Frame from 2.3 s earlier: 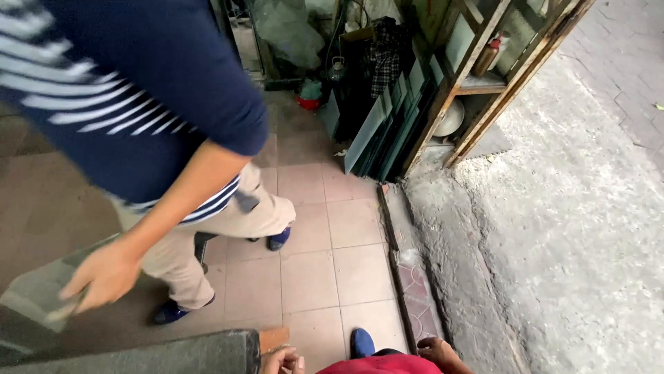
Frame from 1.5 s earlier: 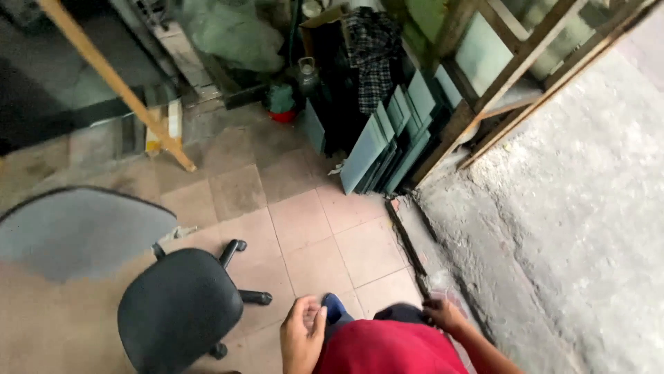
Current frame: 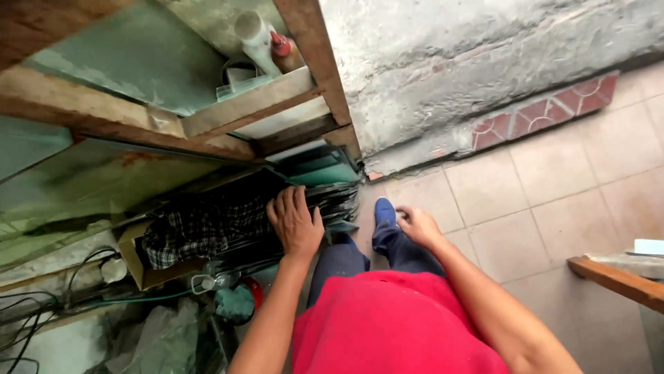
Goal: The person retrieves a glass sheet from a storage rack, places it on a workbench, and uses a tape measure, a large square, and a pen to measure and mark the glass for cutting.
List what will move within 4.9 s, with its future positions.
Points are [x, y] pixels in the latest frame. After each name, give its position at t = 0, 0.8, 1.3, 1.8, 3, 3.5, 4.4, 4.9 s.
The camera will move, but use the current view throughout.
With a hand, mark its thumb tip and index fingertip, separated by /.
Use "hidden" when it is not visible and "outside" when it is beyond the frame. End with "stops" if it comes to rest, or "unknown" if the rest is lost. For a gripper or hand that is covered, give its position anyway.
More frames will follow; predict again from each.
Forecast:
wide patterned glass sheet: hidden [320, 172] [326, 180] [335, 185] [579, 230] [647, 308] outside outside
bunch of green glass offcuts: [330, 203] [325, 229] [332, 229] [328, 239] [316, 194] hidden hidden hidden
left hand: [316, 212]/[304, 190] [331, 245]/[319, 230] [328, 196]/[313, 179] [333, 212]/[320, 191] [326, 186]/[306, 166] unknown
right hand: [398, 220]/[395, 211] [340, 179]/[349, 165] [345, 181]/[353, 177] [355, 190]/[356, 194] outside/[653, 281] outside/[657, 367] outside outside

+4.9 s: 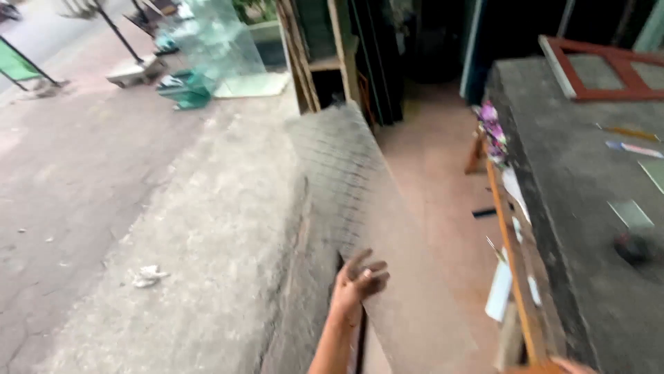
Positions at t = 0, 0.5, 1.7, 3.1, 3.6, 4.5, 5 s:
wide patterned glass sheet: [379, 244] [393, 155] [523, 166] [558, 152] stops
black and orange tape measure: [632, 248] [632, 248] outside outside stops
small patterned glass square: [631, 215] [631, 215] [631, 215] outside outside outside outside
left hand: [375, 269]/[375, 253] [400, 162]/[400, 157] [526, 177]/[517, 187] [558, 179]/[550, 179] [552, 168]/[545, 169] [511, 175]/[505, 175] [520, 180]/[514, 180]
right hand: [540, 350]/[536, 329] [571, 258]/[598, 252] [662, 270]/outside [648, 232]/outside outside outside outside

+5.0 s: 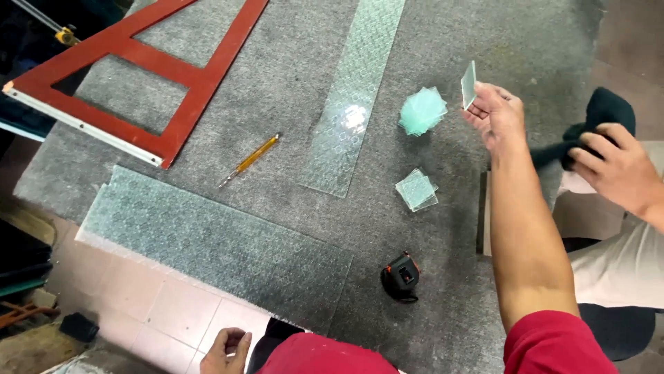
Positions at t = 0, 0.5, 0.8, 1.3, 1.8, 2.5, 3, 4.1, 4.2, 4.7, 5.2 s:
black and orange tape measure: [402, 273] [402, 273] [402, 273] [402, 273] [402, 273] [402, 273] [402, 273] [335, 280] [299, 281] [244, 319] [249, 314]
white marker pen with blue cap: [280, 175] [280, 175] [280, 175] [280, 175] [280, 175] [280, 175] [280, 175] [280, 175] [280, 175] [425, 234] [400, 258]
small clear glass square: [469, 85] [443, 99] [446, 88] [438, 104] [422, 102] [409, 111] [409, 111] [409, 111] [409, 111] [409, 111] hidden
left hand: [248, 334]/[243, 336] [261, 325]/[256, 327] [262, 327]/[258, 329] [262, 328]/[257, 330] [265, 327]/[261, 329] [261, 324]/[257, 325] [254, 314]/[251, 316] [278, 289]/[282, 268] [279, 289]/[290, 268] [237, 287]/[253, 304] [248, 313]/[255, 291]
right hand: [475, 83]/[480, 87] [435, 117]/[443, 92] [444, 101]/[452, 80] [439, 122]/[439, 93] [455, 117]/[424, 84] [424, 121]/[428, 77] [397, 188]/[407, 172] [319, 280]/[340, 260] [283, 295]/[300, 270] [390, 258]/[411, 248] [378, 282]/[385, 268]

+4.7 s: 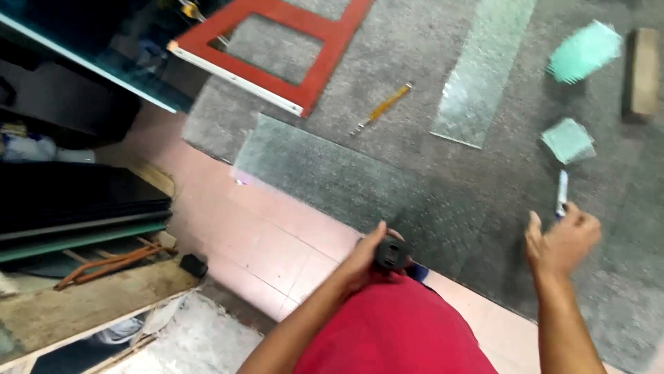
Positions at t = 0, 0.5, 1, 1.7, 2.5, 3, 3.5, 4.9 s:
black and orange tape measure: [391, 253] [397, 249] [404, 213] [435, 200] [478, 178] [475, 180] [477, 179] [467, 183]
white marker pen with blue cap: [562, 194] [551, 216] [468, 254] [443, 303] [457, 287] [458, 284] [482, 297] [471, 277]
left hand: [386, 222]/[400, 241] [402, 245]/[398, 229] [417, 218]/[417, 209] [443, 222]/[452, 187] [474, 194]/[498, 167] [476, 196]/[494, 165] [477, 195]/[493, 166] [474, 193]/[471, 176]
right hand: [532, 212]/[562, 202] [530, 232]/[536, 218] [450, 251]/[452, 244] [427, 281]/[427, 294] [440, 267]/[443, 281] [440, 265]/[441, 281] [467, 281]/[469, 289] [454, 259]/[458, 258]

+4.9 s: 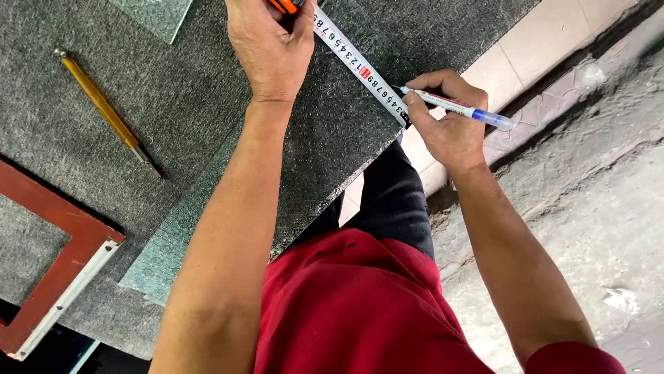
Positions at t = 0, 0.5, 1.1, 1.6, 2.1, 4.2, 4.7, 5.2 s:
black and orange tape measure: [288, 4] outside outside outside [260, 23] hidden hidden [119, 271]
white marker pen with blue cap: [456, 108] [444, 80] [423, 66] [423, 62] [549, 209] [224, 338] [222, 330] [226, 336]
left hand: outside outside outside outside [297, 32]/outside unknown
right hand: [410, 92]/[411, 86] [389, 59]/[393, 53] [373, 54]/[373, 49] [375, 50]/[374, 46] [523, 169]/[506, 173] [200, 322]/[198, 319] [198, 319]/[199, 313] [201, 320]/[204, 312]

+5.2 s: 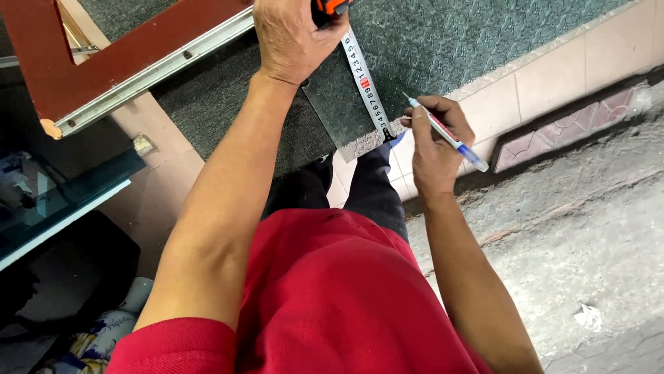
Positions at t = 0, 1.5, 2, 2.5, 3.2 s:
black and orange tape measure: [330, 8] outside outside outside [468, 163]
white marker pen with blue cap: [447, 134] [416, 90] [414, 88] [445, 124] [528, 157]
left hand: [336, 2]/[321, 5] [342, 8]/outside [340, 5]/outside [337, 8]/outside [458, 168]/[489, 115]
right hand: [419, 106]/[420, 101] [381, 70]/[380, 66] [379, 68]/[378, 64] [431, 80]/[433, 73] [492, 140]/[493, 103]

